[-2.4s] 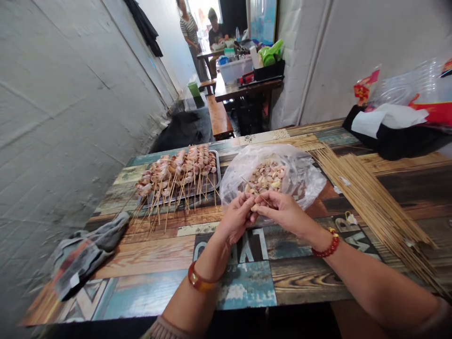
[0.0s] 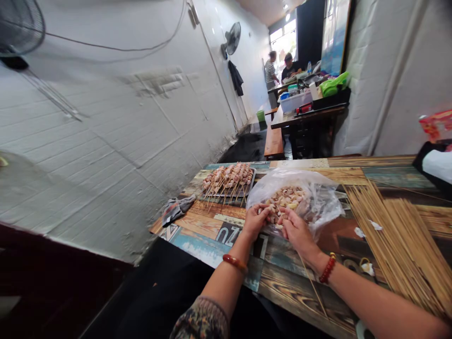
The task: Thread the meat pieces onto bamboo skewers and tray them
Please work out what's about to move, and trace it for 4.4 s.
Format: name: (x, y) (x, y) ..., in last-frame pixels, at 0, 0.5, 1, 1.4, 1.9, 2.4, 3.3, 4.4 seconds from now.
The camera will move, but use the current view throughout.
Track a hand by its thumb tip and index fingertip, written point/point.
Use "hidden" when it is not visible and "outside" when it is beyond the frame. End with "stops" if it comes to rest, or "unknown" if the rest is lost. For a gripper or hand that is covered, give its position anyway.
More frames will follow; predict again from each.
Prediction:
bamboo skewer: (302, 264) (304, 265) (308, 263) (303, 253) (296, 252) (299, 254) stops
right hand: (281, 220)/(277, 210) (278, 217)/(273, 210) (276, 219)/(274, 220) (278, 215)/(277, 216) (280, 214)/(279, 211) (278, 219)/(277, 217) (280, 219)/(275, 212) (280, 220)/(278, 205)

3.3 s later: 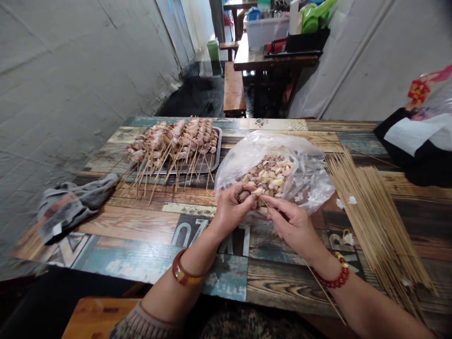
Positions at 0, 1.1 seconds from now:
right hand: (269, 209)/(258, 198) (268, 210)/(262, 188)

